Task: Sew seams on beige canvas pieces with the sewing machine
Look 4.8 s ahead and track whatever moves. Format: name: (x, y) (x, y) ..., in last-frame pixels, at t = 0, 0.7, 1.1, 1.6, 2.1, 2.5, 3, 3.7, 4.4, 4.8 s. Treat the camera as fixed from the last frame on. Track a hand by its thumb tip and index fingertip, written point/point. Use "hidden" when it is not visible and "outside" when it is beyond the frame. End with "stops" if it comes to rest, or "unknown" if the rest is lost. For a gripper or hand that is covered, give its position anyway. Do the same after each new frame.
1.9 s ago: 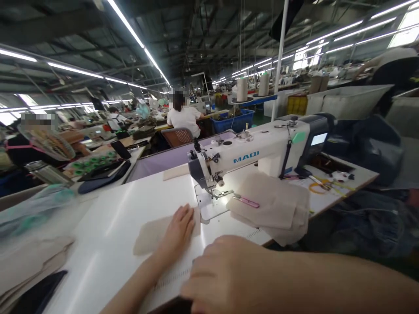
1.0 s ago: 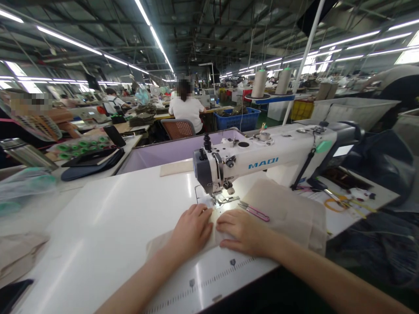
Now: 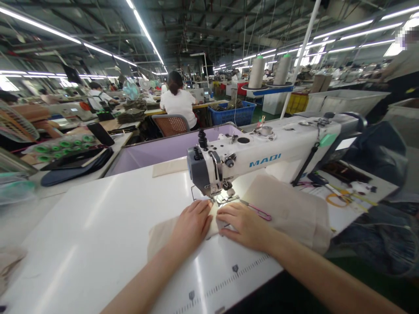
folded beige canvas piece: (180, 232) (180, 230) (180, 230) (183, 230) (180, 221) (179, 213) (177, 209) (175, 216) (174, 229) (193, 230)
pink thread snips: (257, 210) (257, 210) (257, 210) (257, 210) (257, 210) (257, 210) (257, 210) (257, 210) (247, 205) (256, 195)
left hand: (210, 215)/(214, 206) (209, 215)/(214, 206) (209, 217)/(214, 208) (217, 240)/(222, 239) (214, 232)/(217, 222) (214, 226)/(216, 210) (213, 221)/(212, 202) (210, 226)/(211, 206) (203, 242)/(211, 224) (180, 225)/(174, 229)
right hand: (219, 233)/(215, 222) (219, 232)/(216, 223) (219, 232)/(217, 226) (221, 228)/(220, 229) (221, 223)/(217, 218) (220, 224)/(217, 216) (220, 223)/(218, 217) (222, 221)/(218, 217) (244, 205)/(241, 204) (257, 199)/(252, 198)

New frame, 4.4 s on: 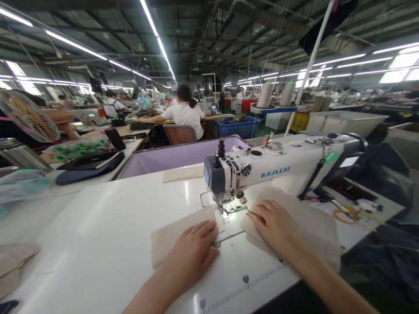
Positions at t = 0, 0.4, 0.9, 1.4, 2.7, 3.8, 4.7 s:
folded beige canvas piece: (185, 234) (203, 237) (202, 249) (199, 252) (204, 253) (198, 233) (198, 232)
pink thread snips: (256, 215) (265, 206) (250, 233) (236, 222) (236, 239) (238, 242) (238, 243)
left hand: (213, 250)/(221, 232) (190, 231)/(184, 235) (184, 241)/(181, 247) (208, 238)/(210, 219) (215, 248)/(214, 220) (228, 235)/(228, 217) (228, 234)/(228, 215)
right hand: (254, 214)/(250, 214) (267, 209)/(262, 208) (250, 234)/(243, 235) (225, 231)/(221, 216) (232, 254)/(221, 218) (235, 243)/(232, 240) (235, 242)/(230, 238)

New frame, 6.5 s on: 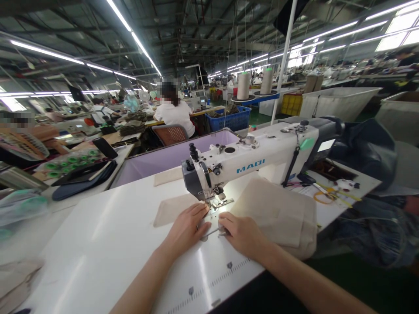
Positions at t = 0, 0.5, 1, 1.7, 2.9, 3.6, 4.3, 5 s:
folded beige canvas piece: (180, 208) (179, 208) (178, 209) (224, 263) (215, 256) (211, 242) (208, 225) (180, 195)
pink thread snips: (223, 230) (223, 232) (223, 231) (222, 236) (219, 237) (224, 239) (225, 227) (256, 230)
left hand: (210, 223)/(211, 210) (209, 219)/(210, 208) (207, 219)/(208, 205) (211, 230)/(216, 222) (203, 224)/(211, 213) (213, 245)/(220, 228) (214, 239)/(215, 223) (217, 218)/(218, 222)
right hand: (224, 231)/(219, 228) (225, 232)/(219, 227) (224, 232)/(218, 227) (220, 239)/(214, 232) (218, 236)/(214, 228) (222, 239)/(217, 231) (224, 228)/(217, 220) (259, 229)/(256, 234)

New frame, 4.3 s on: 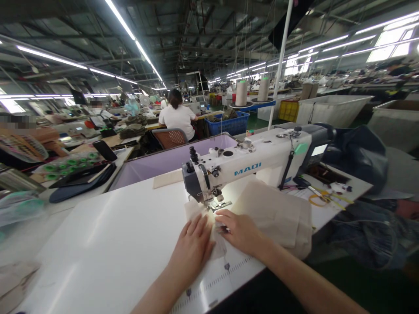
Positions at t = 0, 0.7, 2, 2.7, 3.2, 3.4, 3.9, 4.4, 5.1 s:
folded beige canvas piece: (206, 227) (179, 196) stops
beige canvas piece: (270, 213) (267, 208) (272, 210) (227, 261) (199, 265) (199, 257) (199, 262) stops
pink thread snips: (223, 229) (253, 232) (279, 226) (262, 254) (247, 278) (237, 242) (241, 252) (233, 250) (234, 252)
left hand: (212, 241)/(214, 225) (215, 220)/(216, 224) (272, 231)/(258, 225) (185, 275)/(209, 259) (163, 297)/(185, 281) (167, 256)/(174, 266) (164, 280)/(170, 273) (163, 283)/(163, 281) (165, 280)/(167, 280)
right hand: (222, 230)/(215, 222) (256, 231)/(253, 236) (278, 225)/(281, 234) (285, 211)/(277, 208) (251, 286)/(238, 289) (228, 251)/(225, 252) (228, 252)/(229, 239) (226, 251)/(225, 256) (227, 250)/(228, 259)

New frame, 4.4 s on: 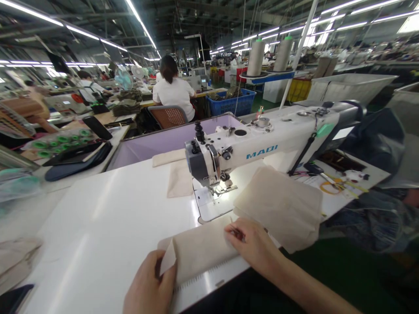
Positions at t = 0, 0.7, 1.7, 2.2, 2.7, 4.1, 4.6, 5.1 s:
beige canvas piece: (202, 248) (202, 248) (205, 251) (205, 249) (203, 219) (204, 202) (206, 202) (202, 195)
pink thread snips: (238, 234) (238, 236) (241, 236) (236, 244) (228, 241) (223, 229) (222, 227) (222, 221)
left hand: (167, 263)/(167, 260) (169, 260)/(171, 260) (170, 257)/(169, 264) (170, 259)/(180, 253) (198, 209)/(195, 199) (205, 193)/(205, 192) (204, 197)/(207, 194) (214, 223)/(222, 213)
right hand: (230, 234)/(229, 238) (232, 234)/(232, 242) (233, 234)/(233, 242) (234, 240)/(231, 243) (228, 241)/(224, 238) (221, 229)/(220, 224) (219, 227)/(221, 223) (222, 222)/(220, 217)

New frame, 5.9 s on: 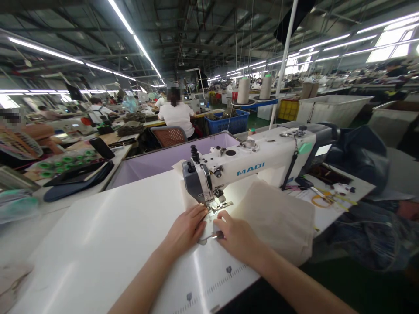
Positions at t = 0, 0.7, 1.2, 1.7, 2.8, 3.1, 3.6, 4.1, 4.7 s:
beige canvas piece: (189, 199) (188, 198) (186, 198) (184, 195) (182, 242) (182, 241) (183, 239) (179, 224) (178, 219)
pink thread snips: (219, 235) (220, 237) (218, 238) (217, 236) (220, 239) (219, 239) (224, 242) (217, 228) (218, 230)
left hand: (204, 221)/(210, 213) (205, 219)/(210, 211) (205, 220)/(209, 210) (203, 218)/(205, 207) (208, 225)/(214, 215) (207, 223)/(213, 215) (212, 244)/(220, 232) (208, 227)/(213, 220) (205, 223)/(211, 213)
right hand: (217, 234)/(217, 230) (218, 237)/(218, 233) (217, 238)/(218, 233) (216, 237)/(218, 232) (219, 238)/(217, 234) (219, 238)/(216, 233) (223, 242)/(217, 234) (217, 228)/(215, 223) (215, 233)/(217, 226)

